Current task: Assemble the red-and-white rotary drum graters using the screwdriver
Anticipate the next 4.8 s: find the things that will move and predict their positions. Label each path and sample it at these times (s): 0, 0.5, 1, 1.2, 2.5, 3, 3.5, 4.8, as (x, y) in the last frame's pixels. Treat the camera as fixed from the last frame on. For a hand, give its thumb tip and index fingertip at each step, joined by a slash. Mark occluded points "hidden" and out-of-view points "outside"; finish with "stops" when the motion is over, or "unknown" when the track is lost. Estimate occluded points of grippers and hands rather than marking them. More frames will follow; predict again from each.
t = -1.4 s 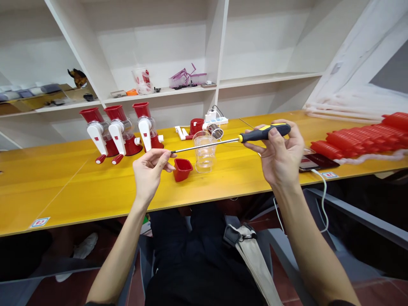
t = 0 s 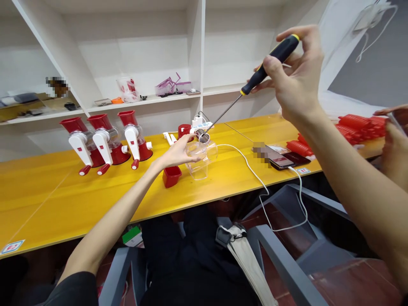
black and yellow screwdriver: (246, 89) (221, 84) (213, 89) (210, 93) (205, 95) (203, 95) (202, 97) (200, 97)
small dark screw: (200, 139) (202, 145) (202, 150) (203, 151) hidden hidden hidden hidden
left hand: (201, 159)/(199, 138) (200, 163)/(200, 146) (199, 164)/(200, 146) (198, 163)/(200, 146) (202, 146)/(201, 144) unknown
right hand: (263, 61)/(284, 40) (222, 54)/(228, 27) (206, 65)/(210, 38) (201, 73)/(206, 45) (196, 62)/(201, 48) (203, 57)/(191, 45) (203, 55)/(193, 44) (196, 47)/(184, 53)

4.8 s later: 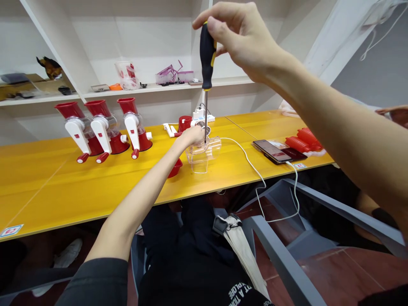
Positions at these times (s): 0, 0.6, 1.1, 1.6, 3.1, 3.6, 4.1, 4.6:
right hand: (208, 26)/(194, 33) (208, 31)/(193, 27) (209, 36)/(196, 28) (214, 37)/(201, 29) (214, 35)/(205, 28) (214, 32)/(207, 26) (219, 40)/(212, 29) (219, 34)/(211, 28)

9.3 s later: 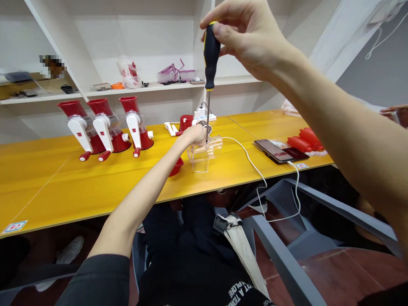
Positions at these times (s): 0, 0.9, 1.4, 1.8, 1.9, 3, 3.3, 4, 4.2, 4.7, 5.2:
black and yellow screwdriver: (210, 84) (211, 84) (211, 83) (210, 84) (211, 84) (231, 56) (290, 89) (239, 135) (237, 137) (219, 154) (216, 152)
left hand: (202, 138)/(203, 137) (202, 140)/(203, 138) (202, 140)/(204, 137) (201, 139)/(204, 136) (201, 140)/(204, 135) (204, 135)/(203, 135) (193, 111)/(196, 117) (179, 174)/(171, 161) (180, 177)/(174, 161) (181, 175)/(177, 159) (183, 178)/(177, 161)
right hand: (211, 33)/(203, 27) (206, 34)/(206, 31) (212, 39)/(207, 26) (207, 35)/(205, 31) (207, 35)/(205, 31) (232, 13)/outside (334, 77)/(359, 69) (261, 126)/(275, 115) (259, 129)/(274, 116) (226, 159)/(245, 132) (222, 152)/(234, 132)

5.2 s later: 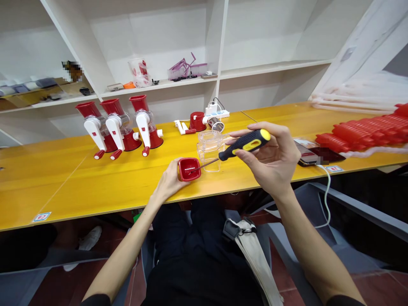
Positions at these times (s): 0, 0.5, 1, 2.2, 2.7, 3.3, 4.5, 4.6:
black and yellow screwdriver: (226, 155) (238, 137) (249, 131) (256, 132) stops
small dark screw: (189, 172) (186, 156) (187, 147) (180, 153) stops
left hand: (191, 178)/(185, 161) (190, 176)/(181, 159) (182, 155)/(176, 142) (180, 156)/(178, 155) (178, 153)/(178, 155) (179, 154)/(178, 157) stops
right hand: (233, 155)/(248, 131) (260, 129)/(274, 119) (280, 118)/(291, 116) (297, 118)/(309, 114) (303, 117)/(314, 110) stops

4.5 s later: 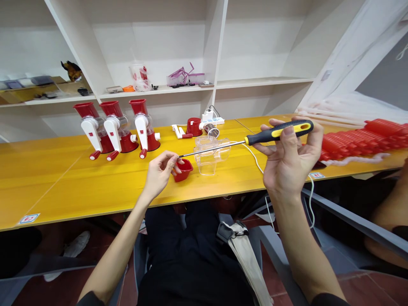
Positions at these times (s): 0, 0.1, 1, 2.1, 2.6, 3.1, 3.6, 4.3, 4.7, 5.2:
black and yellow screwdriver: (251, 139) (251, 140) (249, 140) (303, 124) (303, 124) (300, 122) (271, 70) (242, 83) (231, 89) (231, 90)
small dark screw: (180, 156) (180, 157) (180, 157) (219, 119) (217, 123) (215, 141) (220, 140) (217, 149) stops
left hand: (179, 156)/(178, 162) (178, 156)/(177, 161) (180, 158)/(179, 163) (212, 151)/(210, 133) (214, 155)/(207, 130) (226, 160)/(217, 134) (224, 164)/(224, 139) (225, 163)/(224, 139) (225, 163)/(225, 138) (209, 133)/(220, 131)
right hand: (287, 127)/(296, 123) (288, 127)/(297, 123) (287, 126)/(295, 124) (364, 122)/(378, 120) (359, 124)/(385, 116) (365, 102)/(397, 87) (296, 13)/(313, 2) (239, 49)/(257, 29) (226, 59)/(236, 42) (225, 65)/(237, 33)

